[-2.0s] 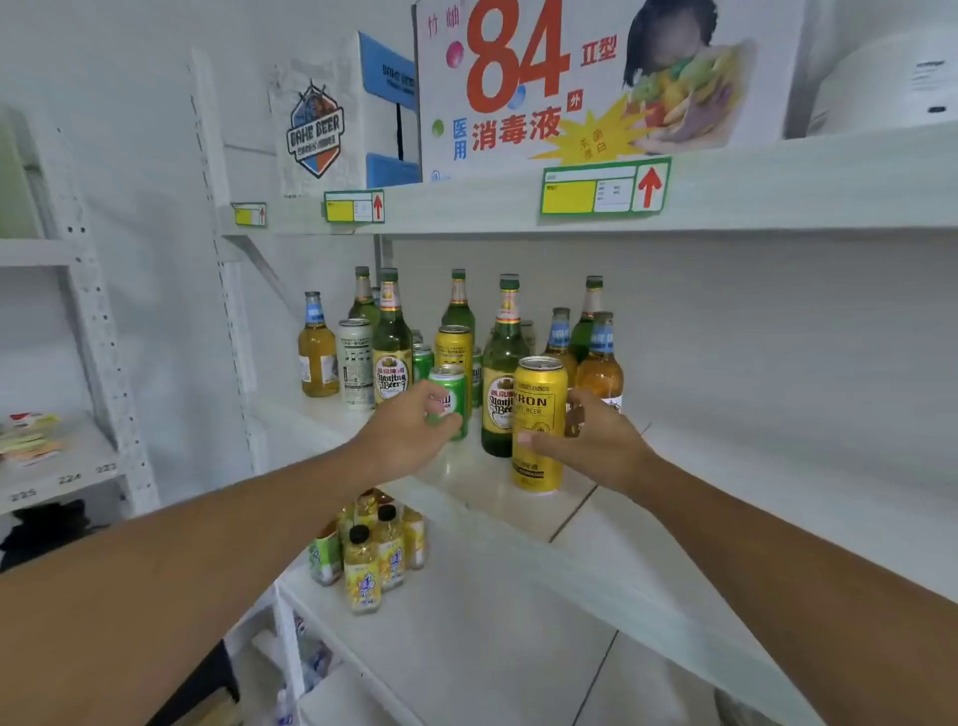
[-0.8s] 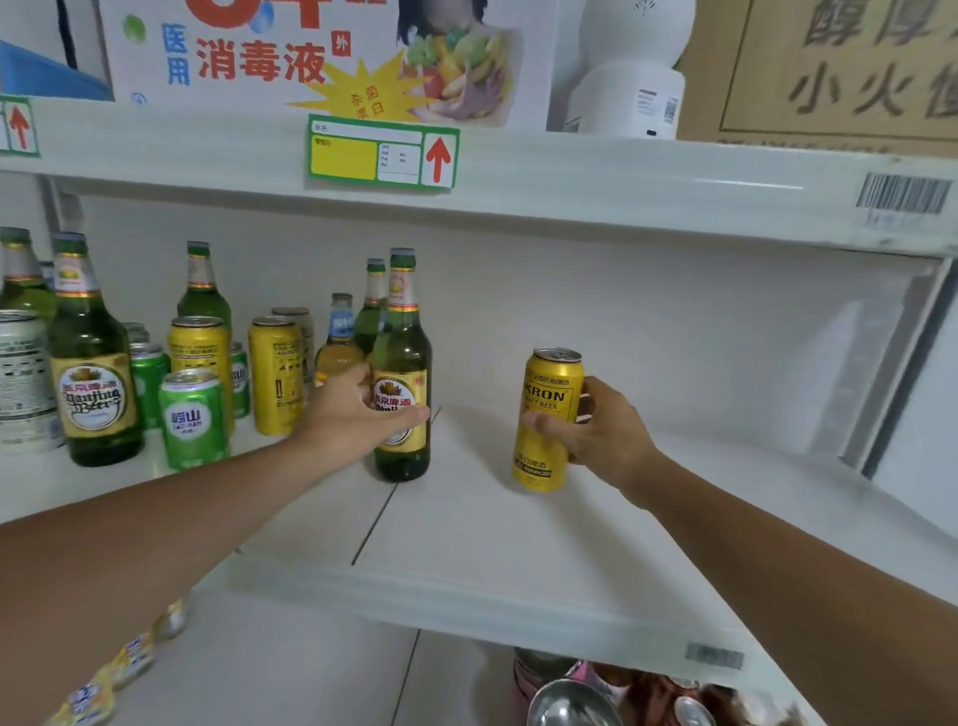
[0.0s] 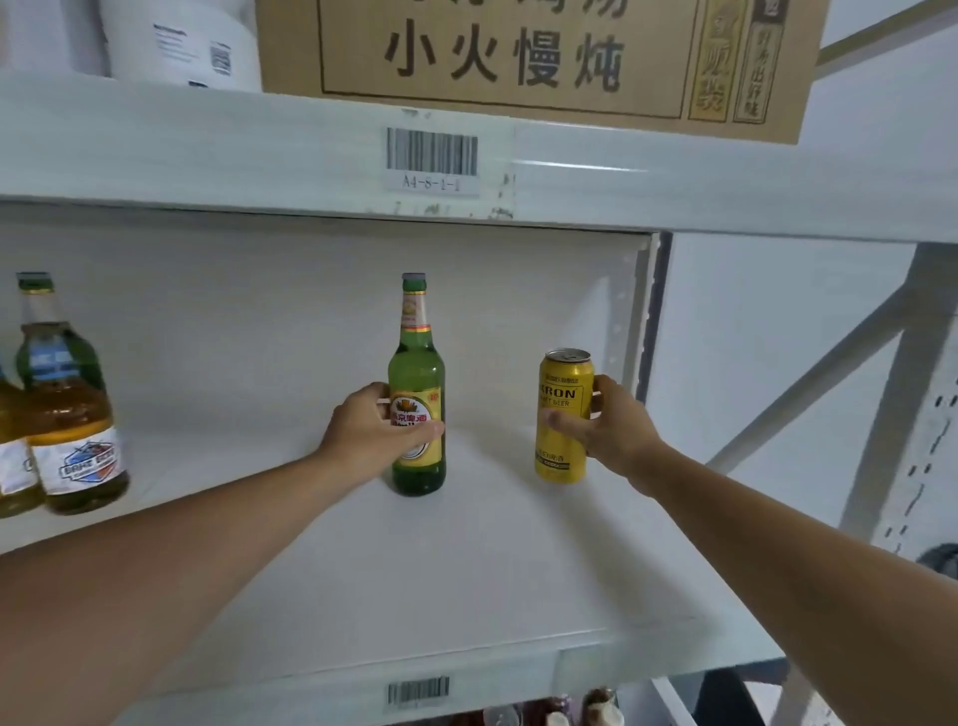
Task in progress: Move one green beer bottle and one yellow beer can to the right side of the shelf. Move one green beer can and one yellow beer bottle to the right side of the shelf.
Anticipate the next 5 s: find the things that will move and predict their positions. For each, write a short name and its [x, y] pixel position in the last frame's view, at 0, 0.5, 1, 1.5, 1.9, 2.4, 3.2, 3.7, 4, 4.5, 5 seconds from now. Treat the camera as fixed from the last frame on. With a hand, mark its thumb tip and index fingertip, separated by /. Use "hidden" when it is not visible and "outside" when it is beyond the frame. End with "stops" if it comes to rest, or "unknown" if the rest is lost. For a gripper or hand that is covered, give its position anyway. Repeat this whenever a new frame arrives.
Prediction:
tall yellow beer can: [564, 416] [595, 409] [600, 401] stops
green beer bottle: [416, 392] [499, 379] [525, 373] stops
yellow beer bottle with blue neck label: [72, 427] [72, 427] [72, 427] [72, 427] [72, 427] [72, 427] [72, 427] [72, 427] [72, 423] [75, 423] [101, 427]
left hand: [442, 428]/[416, 402] [524, 413]/[491, 388] [546, 407]/[514, 380] [530, 422]/[486, 386] [453, 453]/[428, 436] [203, 536]/[194, 519] outside outside outside outside outside
right hand: [543, 411]/[568, 392] [578, 402]/[600, 388] [585, 398]/[603, 379] [593, 404]/[623, 390] [552, 458]/[559, 426] [335, 525]/[350, 484] outside [29, 479]/[93, 457] [9, 463]/[107, 399] [16, 461]/[95, 406] [57, 467]/[122, 412]

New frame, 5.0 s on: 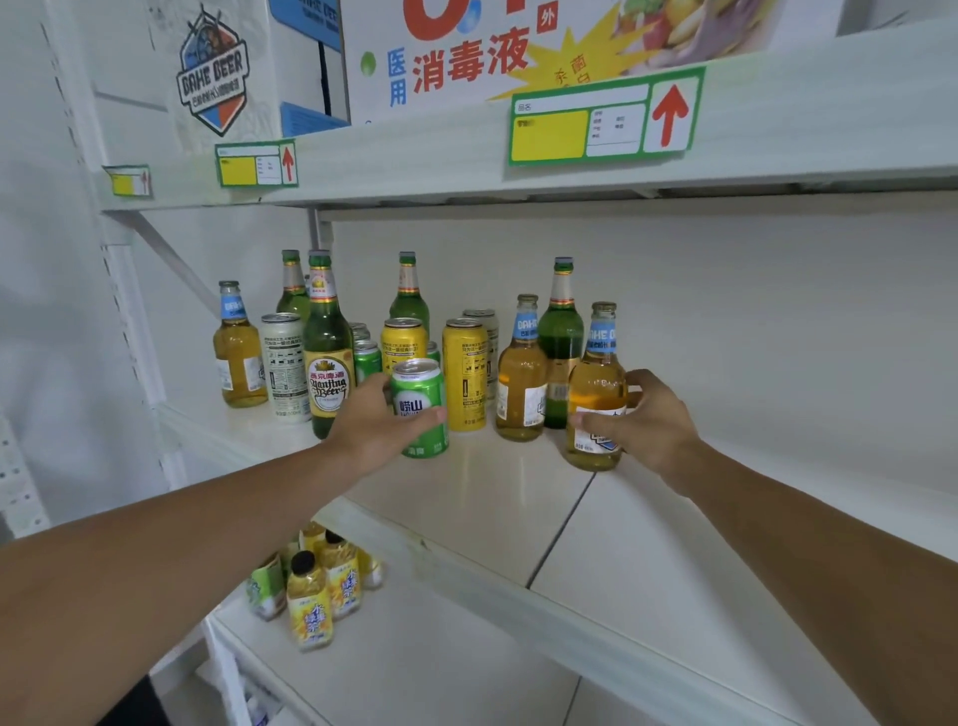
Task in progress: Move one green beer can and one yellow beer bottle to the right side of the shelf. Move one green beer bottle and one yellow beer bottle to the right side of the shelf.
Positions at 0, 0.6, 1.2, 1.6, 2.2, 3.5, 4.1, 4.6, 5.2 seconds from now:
short green beer can: [419, 409] [546, 428] [698, 465] [761, 444] [814, 450] [847, 447] stops
yellow beer bottle with blue neck label: [597, 392] [757, 428] outside outside outside outside stops
left hand: [443, 412]/[418, 385] [574, 439]/[549, 405] [744, 491]/[694, 439] [811, 459]/[759, 420] [860, 462]/[814, 432] [723, 450]/[674, 402] [416, 483]/[410, 444] [343, 428]/[328, 406] [347, 367]/[308, 350]
right hand: [573, 419]/[609, 383] [716, 463]/[773, 421] outside outside outside outside [579, 516]/[608, 481] [446, 435]/[475, 412] [501, 387]/[529, 365]

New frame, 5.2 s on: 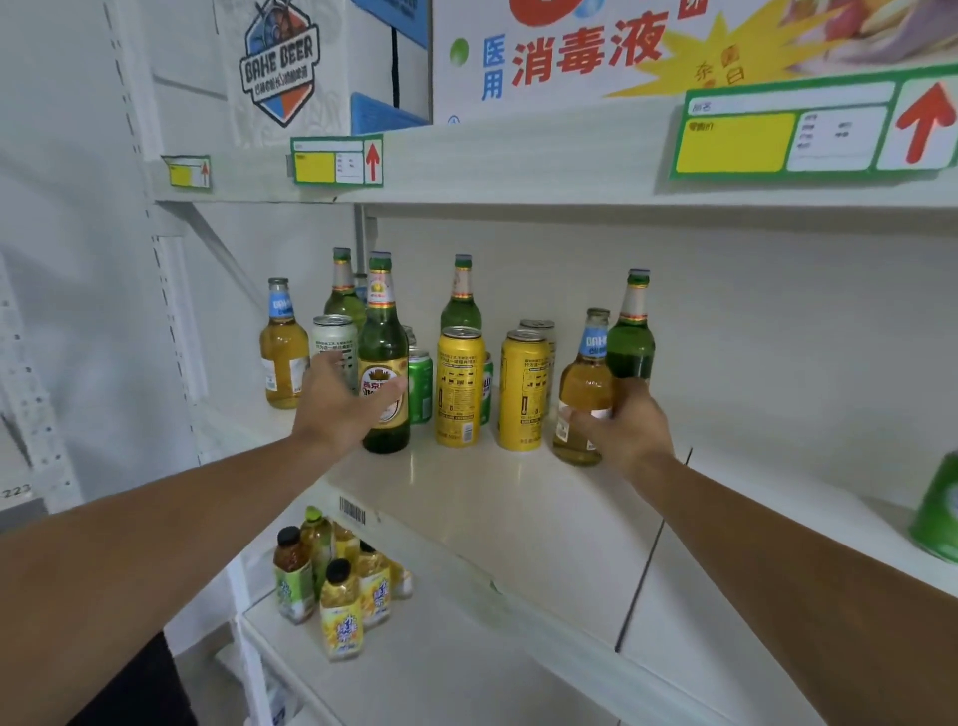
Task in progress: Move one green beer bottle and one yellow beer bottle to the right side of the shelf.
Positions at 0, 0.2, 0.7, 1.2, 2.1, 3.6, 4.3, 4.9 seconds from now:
green beer bottle: [383, 359] [383, 360] [381, 370] [465, 402] outside outside outside outside
yellow beer bottle with blue neck label: [585, 391] [580, 389] [586, 403] [732, 445] outside outside stops
left hand: [403, 379]/[360, 357] [414, 390]/[385, 369] [409, 414]/[382, 389] [494, 467]/[476, 422] outside outside outside outside
right hand: [565, 407]/[594, 385] [554, 402]/[592, 390] [559, 415]/[601, 389] [691, 465]/[755, 442] outside outside outside outside

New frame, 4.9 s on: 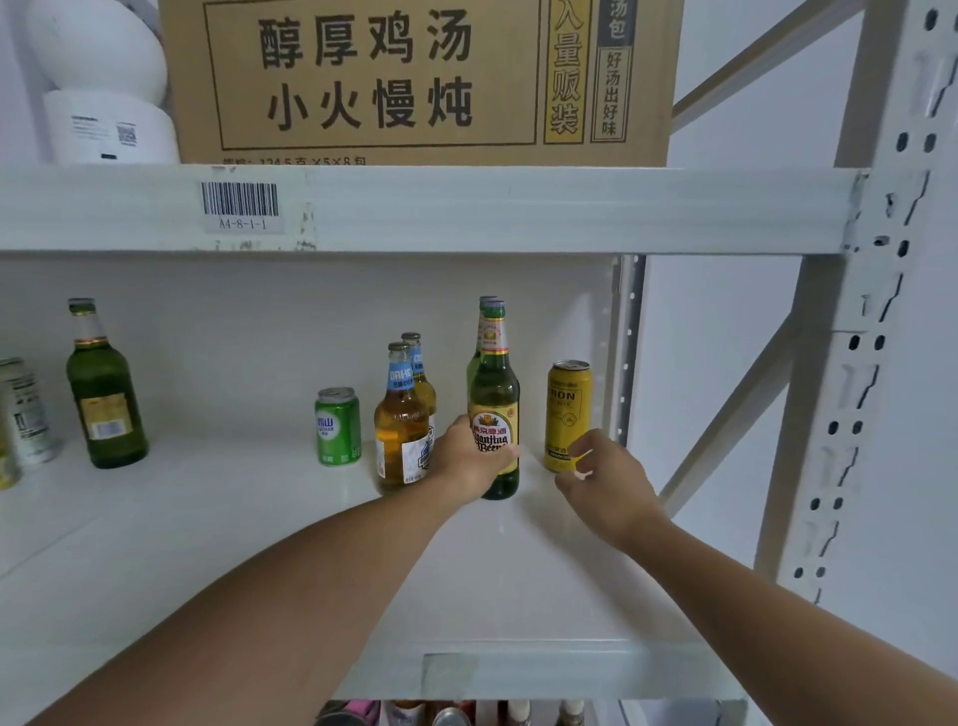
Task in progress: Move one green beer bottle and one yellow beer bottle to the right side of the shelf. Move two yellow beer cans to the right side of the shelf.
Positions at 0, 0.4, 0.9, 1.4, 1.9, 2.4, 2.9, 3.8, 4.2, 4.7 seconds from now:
tall yellow beer can: outside outside outside outside outside outside outside [13, 442] [101, 477] [260, 475]
tall yellow beer can: outside outside outside outside outside outside outside outside outside [71, 466]
left hand: [519, 447]/[488, 422] [513, 447]/[477, 426] [427, 510]/[423, 465] [19, 604]/[11, 555] outside outside outside outside outside [102, 495]/[108, 448]
right hand: [560, 469]/[571, 451] [568, 459]/[581, 444] [513, 491]/[528, 451] [324, 544]/[342, 500] outside outside outside outside/[50, 429] [91, 489]/[162, 462] [257, 488]/[318, 456]

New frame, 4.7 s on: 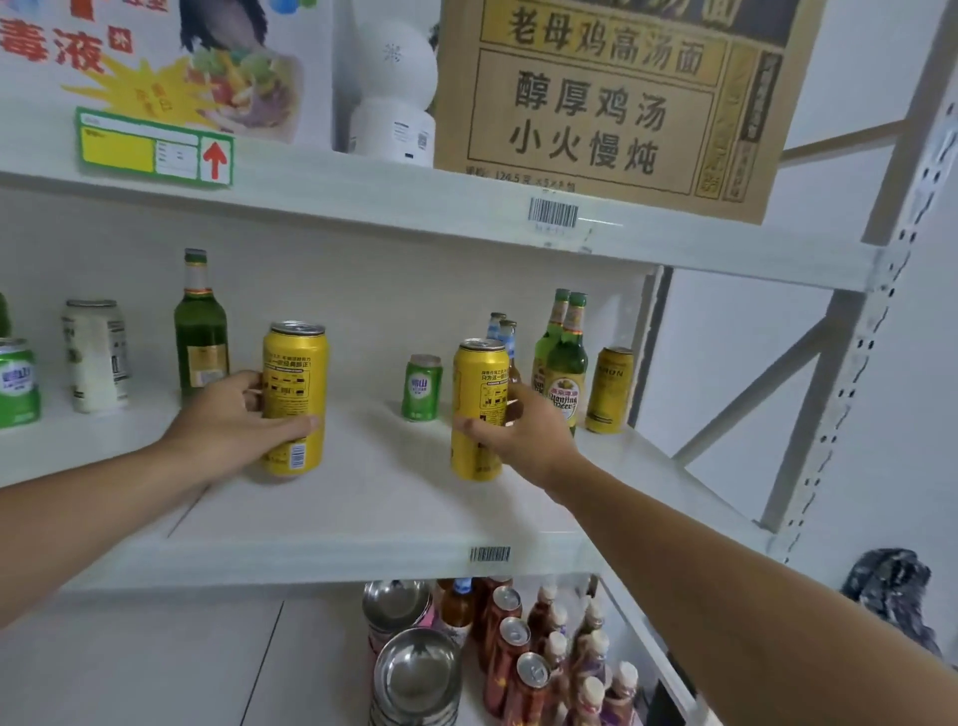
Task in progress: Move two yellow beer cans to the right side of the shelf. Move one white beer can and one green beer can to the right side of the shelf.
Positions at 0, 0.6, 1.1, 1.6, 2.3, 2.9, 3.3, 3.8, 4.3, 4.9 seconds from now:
tall yellow beer can: [479, 409] [655, 434] [676, 430] [631, 409] [623, 389] stops
tall yellow beer can: [295, 398] [499, 416] [549, 415] [564, 413] [607, 424] [649, 421] [641, 416] stops
left hand: [320, 423]/[295, 387] [519, 440]/[499, 406] [568, 438]/[545, 409] [585, 434]/[560, 404] [626, 444]/[604, 414] [668, 435]/[631, 417] [664, 438]/[631, 429] [572, 482]/[555, 461] [210, 566]/[168, 538] outside
right hand: [459, 421]/[483, 402] [636, 432]/[656, 425] [657, 434]/[677, 425] [619, 411]/[637, 398] [638, 411]/[655, 403] [701, 457]/[697, 445] [702, 466]/[699, 458] [638, 467]/[634, 464] [451, 491]/[446, 473] outside/[28, 541]

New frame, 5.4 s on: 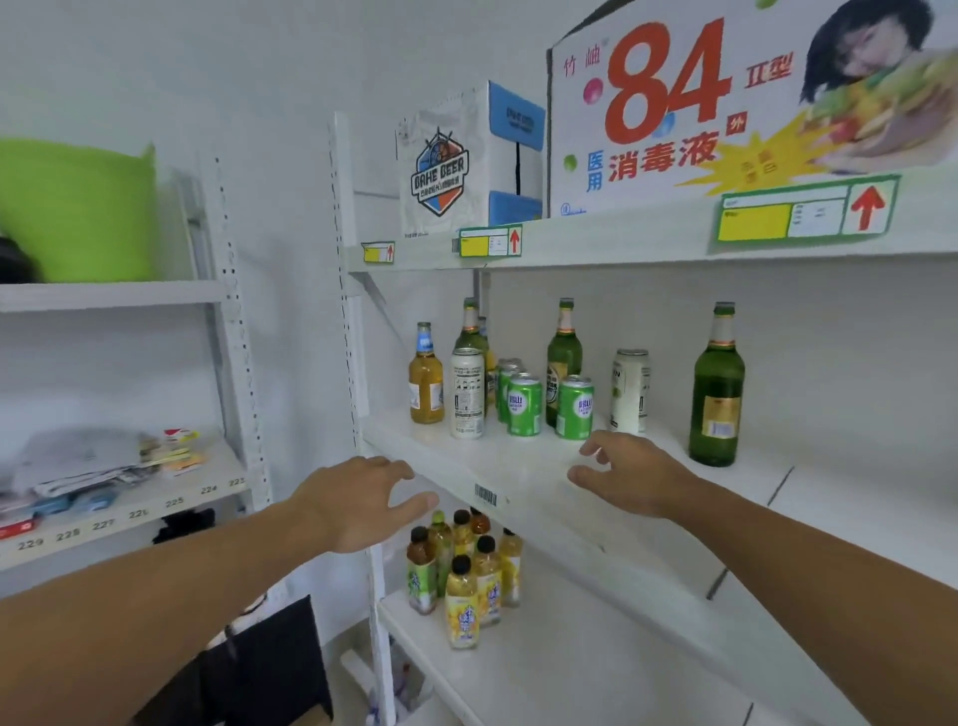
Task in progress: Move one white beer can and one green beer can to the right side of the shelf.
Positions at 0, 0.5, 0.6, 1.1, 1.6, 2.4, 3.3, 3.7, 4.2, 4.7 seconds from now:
tall white beer can: [469, 392] [469, 392] [469, 392] [468, 392] [475, 400] [614, 459] outside outside [898, 478] [928, 459]
short green beer can: [575, 407] [575, 407] [575, 407] [575, 410] [585, 411] [837, 512] outside outside outside outside
left hand: [437, 492]/[414, 471] [474, 426]/[453, 401] [479, 418]/[454, 394] [490, 399]/[469, 387] [498, 406]/[482, 394] [638, 471]/[614, 433] outside outside outside/[915, 476] outside/[942, 460]
right hand: [566, 467]/[581, 452] [565, 414]/[587, 408] [558, 410]/[588, 400] [557, 408]/[582, 400] [566, 408]/[595, 397] [801, 504]/[872, 494] outside outside outside outside

